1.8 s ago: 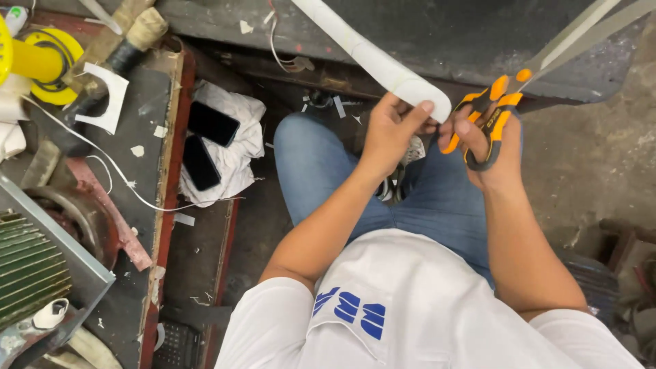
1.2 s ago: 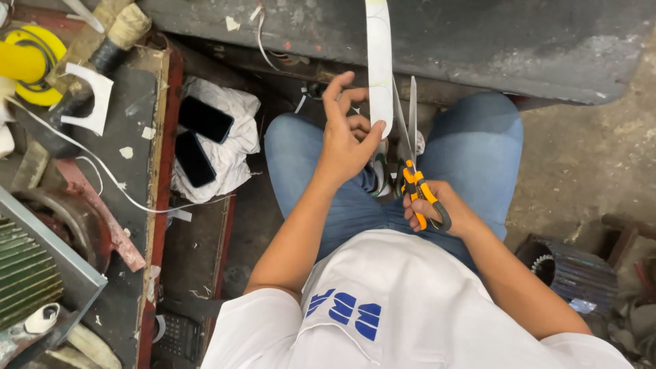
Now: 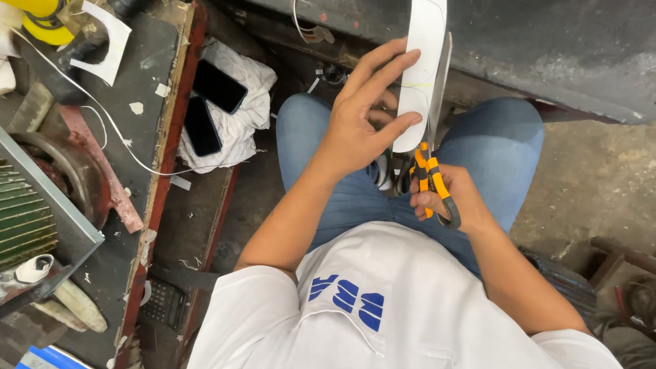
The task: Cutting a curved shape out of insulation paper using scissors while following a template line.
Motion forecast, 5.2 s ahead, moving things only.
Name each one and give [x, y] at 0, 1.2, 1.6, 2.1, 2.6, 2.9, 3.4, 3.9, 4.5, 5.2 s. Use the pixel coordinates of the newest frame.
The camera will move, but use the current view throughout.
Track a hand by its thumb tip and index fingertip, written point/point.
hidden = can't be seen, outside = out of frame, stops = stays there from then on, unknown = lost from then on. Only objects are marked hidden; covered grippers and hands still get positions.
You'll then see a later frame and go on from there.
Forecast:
orange and black scissors: [426, 144] [426, 143] [425, 141] [422, 141] [420, 140] [420, 140] [420, 140] [420, 140] [426, 123] [510, 158]
long white insulation paper strip: [425, 46] [427, 47] [429, 46] [428, 43] [430, 45] [433, 45] [444, 44] [452, 43] [454, 41] [456, 33]
small curved white paper cutouts: hidden hidden hidden hidden hidden hidden hidden hidden [381, 56] [448, 97]
left hand: [417, 115]/[413, 59] [418, 113]/[408, 61] [416, 106]/[417, 102] [406, 104]/[410, 102] [400, 104]/[406, 103] [397, 103]/[404, 102] [392, 102]/[391, 110] [386, 97]/[381, 107] [385, 55]/[380, 58] [460, 89]/[454, 93]
right hand: [415, 195]/[416, 191] [411, 190]/[417, 194] [406, 186]/[412, 195] [403, 185]/[409, 194] [402, 186]/[411, 196] [403, 187]/[414, 196] [406, 186]/[423, 195] [407, 185]/[425, 192] [409, 163]/[424, 173] [467, 201]/[469, 196]

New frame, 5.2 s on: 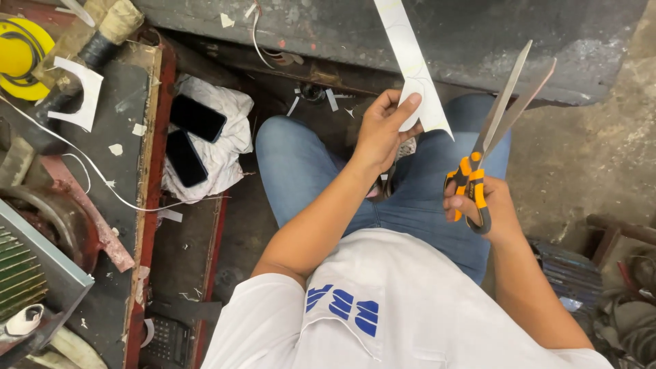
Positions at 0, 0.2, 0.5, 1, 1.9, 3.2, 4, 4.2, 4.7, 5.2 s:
orange and black scissors: [478, 154] [471, 158] [436, 177] [431, 165] [433, 138] [431, 136] [427, 142] [427, 144] [423, 150] [419, 148]
long white insulation paper strip: [406, 46] [407, 48] [414, 50] [375, 48] [344, 63] [341, 65] [344, 55] [346, 54] [346, 47] [348, 25]
small curved white paper cutouts: [409, 105] [411, 105] [398, 102] [390, 95] [401, 103] [398, 101] [389, 102] [386, 103] [377, 108] [373, 98]
left hand: [419, 96]/[415, 101] [420, 98]/[413, 97] [411, 101]/[400, 91] [406, 93]/[391, 75] [422, 98]/[382, 85] [420, 95]/[379, 80] [409, 97]/[383, 80] [404, 100]/[382, 81] [397, 105]/[378, 84] [391, 101]/[373, 54]
right hand: [444, 201]/[446, 195] [443, 201]/[444, 200] [419, 215]/[419, 217] [410, 210]/[409, 205] [400, 179]/[402, 183] [402, 173]/[404, 186] [406, 182]/[416, 198] [407, 184]/[417, 198] stops

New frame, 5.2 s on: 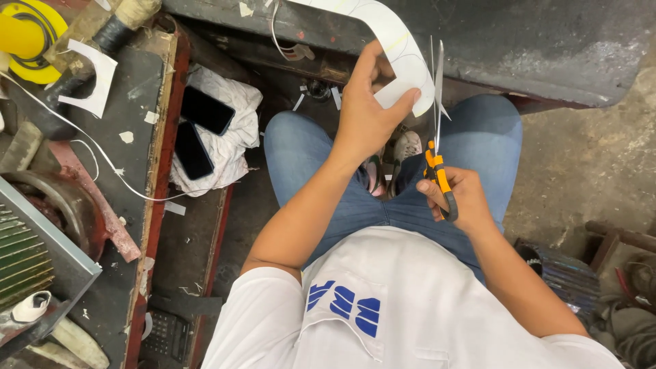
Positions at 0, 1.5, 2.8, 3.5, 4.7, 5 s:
orange and black scissors: [435, 144] [474, 51] [443, 70] [404, 143] [412, 144] [419, 146]
long white insulation paper strip: [374, 14] [390, 46] [372, 44] [378, 38] [400, 43] [398, 45]
small curved white paper cutouts: [395, 90] [369, 100] [359, 112] [361, 100] [382, 108] [383, 108]
left hand: [412, 93]/[398, 45] [380, 99]/[385, 92] [364, 107]/[372, 102] [366, 94]/[373, 88] [384, 100]/[385, 97] [385, 100]/[386, 99]
right hand: [417, 182]/[433, 198] [403, 90]/[416, 88] [402, 111]/[407, 114] [393, 184]/[397, 192] [400, 188]/[402, 188] [405, 190]/[412, 196]

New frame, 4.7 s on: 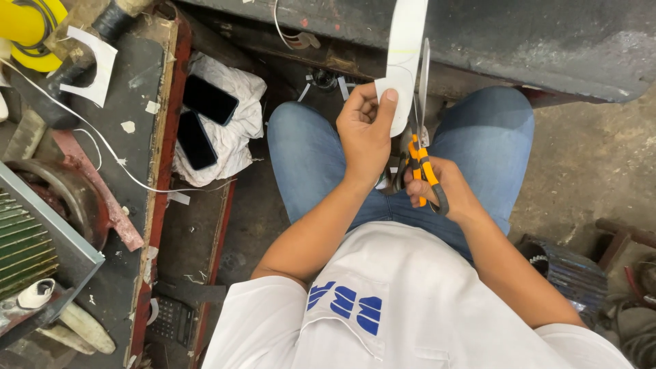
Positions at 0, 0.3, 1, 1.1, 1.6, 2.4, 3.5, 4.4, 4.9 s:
orange and black scissors: [417, 137] [425, 140] [429, 132] [428, 132] [429, 132] [427, 133] [426, 135] [429, 134] [431, 132]
long white insulation paper strip: [407, 31] [405, 33] [419, 36] [419, 36] [423, 37] [428, 34] [440, 30] [459, 35] [467, 36]
small curved white paper cutouts: [386, 100] [388, 100] [403, 103] [402, 103] [404, 103] [399, 102] [389, 97] [389, 90] [389, 83]
left hand: [389, 91]/[390, 88] [390, 92]/[392, 91] [407, 92]/[406, 90] [407, 92]/[406, 90] [408, 92]/[408, 88] [403, 90]/[403, 86] [396, 89]/[399, 89] [398, 83]/[402, 85] [398, 75]/[399, 80]
right hand: [403, 183]/[406, 183] [409, 185]/[416, 191] [411, 172]/[419, 186] [411, 172]/[419, 186] [412, 170]/[421, 187] [410, 172]/[423, 188] [413, 176]/[429, 189] [416, 174]/[434, 187] [418, 172]/[435, 184]

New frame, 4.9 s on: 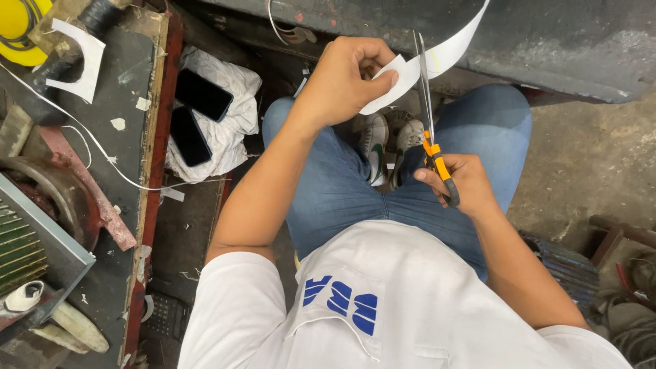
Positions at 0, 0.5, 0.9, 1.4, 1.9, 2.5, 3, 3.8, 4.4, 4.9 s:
orange and black scissors: [428, 131] [428, 124] [424, 118] [425, 112] [464, 98] [475, 120] [473, 125] [473, 122] [477, 123] [478, 129]
long white insulation paper strip: [466, 36] [479, 32] [489, 16] [497, 18] [509, 14] [509, 14] [527, 3] outside [339, 10] [373, 61]
small curved white paper cutouts: [386, 83] [385, 68] [385, 62] [383, 54] [378, 68] [410, 22] [449, 31] [411, 42] [349, 58] [351, 68]
left hand: [395, 74]/[396, 80] [392, 61]/[397, 66] [394, 56]/[399, 59] [388, 49]/[391, 52] [377, 65]/[384, 48] [416, 39]/[419, 21] [450, 62]/[437, 32] [439, 51]/[424, 52] [373, 48]/[369, 44] [380, 63]/[369, 48]
right hand: [415, 172]/[432, 184] [414, 163]/[434, 178] [408, 158]/[426, 172] [407, 153]/[429, 168] [433, 141]/[443, 147] [444, 155]/[449, 159] [441, 157]/[447, 160] [441, 158]/[448, 157] [443, 158]/[450, 159] [447, 168]/[450, 161]

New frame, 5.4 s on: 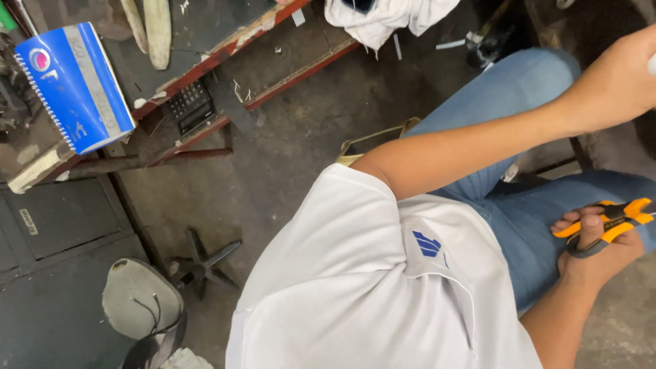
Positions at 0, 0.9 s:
orange and black scissors: [633, 211] [654, 246]
small curved white paper cutouts: [652, 65] outside
right hand: [591, 209]/[584, 215] [597, 235]/[591, 236]

